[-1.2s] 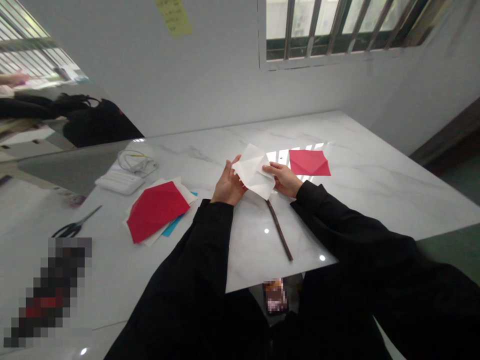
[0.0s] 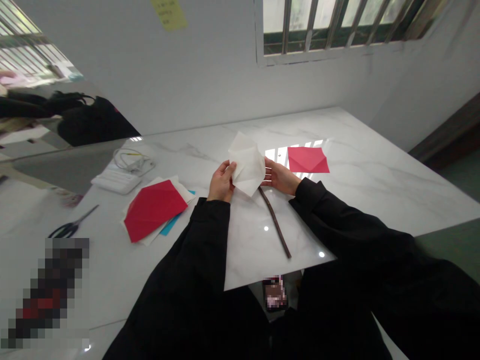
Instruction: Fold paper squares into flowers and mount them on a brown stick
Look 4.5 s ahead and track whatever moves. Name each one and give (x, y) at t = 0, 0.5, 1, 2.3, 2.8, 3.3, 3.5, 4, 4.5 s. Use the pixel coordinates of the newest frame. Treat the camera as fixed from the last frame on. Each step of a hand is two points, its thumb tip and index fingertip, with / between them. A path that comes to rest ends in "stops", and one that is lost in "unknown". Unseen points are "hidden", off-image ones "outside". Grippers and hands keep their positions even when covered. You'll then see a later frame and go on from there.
white paper square: (247, 164) (252, 177) (252, 178) hidden (266, 163) (266, 160) (265, 160) (258, 172) (254, 173)
left hand: (237, 162)/(234, 162) (246, 166)/(244, 169) (248, 168)/(244, 172) (251, 173)/(245, 155) (258, 173)/(252, 171) (260, 174)/(254, 174) (255, 168)/(249, 172) (255, 171)/(246, 158) (255, 171)/(252, 168)
right hand: (261, 157)/(254, 168) (256, 165)/(255, 170) (254, 172)/(253, 170) unknown

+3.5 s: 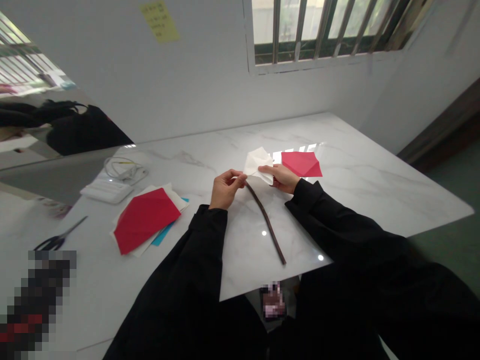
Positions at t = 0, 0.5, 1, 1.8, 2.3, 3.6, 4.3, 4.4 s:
white paper square: (259, 166) (252, 178) (248, 180) (233, 172) (233, 172) (232, 168) (240, 158) (243, 154)
left hand: (249, 175)/(244, 179) (249, 178)/(240, 165) (249, 178)/(247, 175) (235, 173)/(232, 170) (234, 173)/(232, 171) (238, 172)/(233, 165) (238, 166)/(234, 159) (240, 167)/(227, 155)
right hand: (255, 168)/(260, 171) (249, 178)/(255, 179) (248, 175)/(255, 182) (249, 182)/(245, 175) (247, 186)/(244, 183) (250, 171)/(252, 165) (254, 163)/(259, 170) (256, 161)/(260, 167)

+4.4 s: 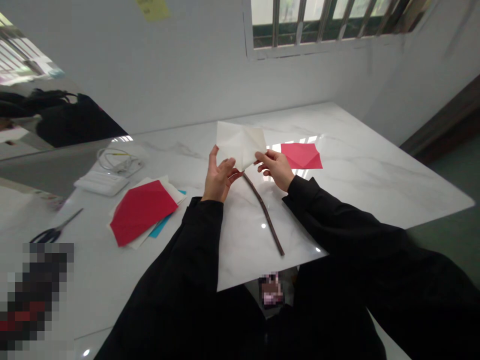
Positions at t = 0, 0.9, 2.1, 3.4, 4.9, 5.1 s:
left hand: (236, 159)/(224, 146) (245, 163)/(239, 165) (230, 157)/(221, 156) (232, 167)/(232, 156) (233, 158)/(229, 162) (231, 158)/(225, 163)
right hand: (253, 152)/(257, 159) (252, 154)/(254, 160) (247, 159)/(251, 169) (252, 156)/(256, 160) (254, 151)/(256, 153) (252, 153)/(252, 153)

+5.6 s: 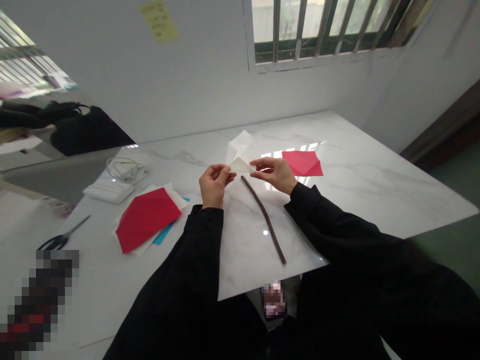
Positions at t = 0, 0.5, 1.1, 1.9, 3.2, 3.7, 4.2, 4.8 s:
left hand: (231, 166)/(225, 169) (232, 169)/(222, 158) (232, 169)/(223, 159) (234, 165)/(232, 165) (245, 171)/(237, 162) (246, 171)/(240, 176) (244, 171)/(236, 168) (241, 169)/(235, 169)
right hand: (249, 174)/(250, 165) (250, 171)/(252, 167) (252, 166)/(253, 167) (252, 169)/(254, 158) (253, 160)/(254, 168) (250, 164)/(255, 169) (249, 165)/(253, 169) (248, 170)/(253, 171)

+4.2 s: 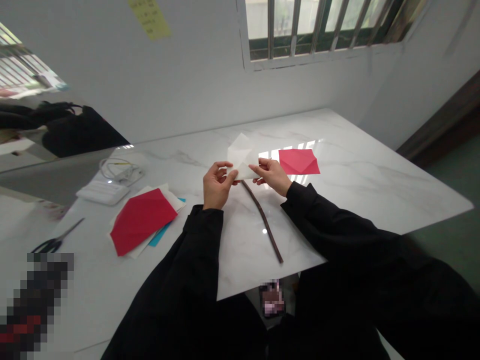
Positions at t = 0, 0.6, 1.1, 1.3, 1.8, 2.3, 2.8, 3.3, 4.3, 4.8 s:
white paper square: (243, 158) (242, 157) (241, 157) (241, 158) (244, 159) (249, 163) (255, 153) (255, 153) (246, 169) (240, 169)
left hand: (239, 170)/(232, 168) (237, 169)/(231, 168) (235, 168)/(232, 168) (237, 170)/(232, 169) (236, 171)/(226, 156) (243, 173)/(234, 162) (242, 171)/(238, 175) (239, 171)/(234, 176) (246, 177)/(243, 175) (241, 174)/(239, 177)
right hand: (245, 164)/(249, 168) (244, 169)/(249, 170) (245, 169)/(250, 171) (246, 169)/(250, 172) (244, 172)/(246, 173) (246, 169)/(248, 174) (252, 160)/(254, 163) (250, 162)/(252, 164) (243, 178)/(247, 180) (241, 184)/(250, 188)

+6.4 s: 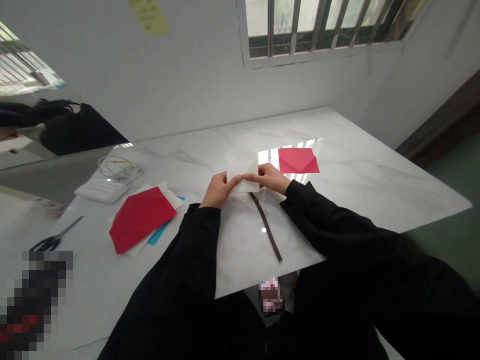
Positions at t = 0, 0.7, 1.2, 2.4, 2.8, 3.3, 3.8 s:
white paper square: (243, 170) (246, 168) (248, 166) (257, 194) (252, 174) stops
left hand: (246, 175)/(243, 177) (248, 175)/(242, 171) (247, 174)/(243, 172) (253, 192)/(244, 164) (246, 177)/(239, 166) (248, 176)/(244, 172) (249, 178)/(244, 175)
right hand: (241, 177)/(248, 181) (241, 178)/(246, 178) (244, 172)/(247, 173) (253, 197)/(255, 194) (249, 171)/(250, 173) stops

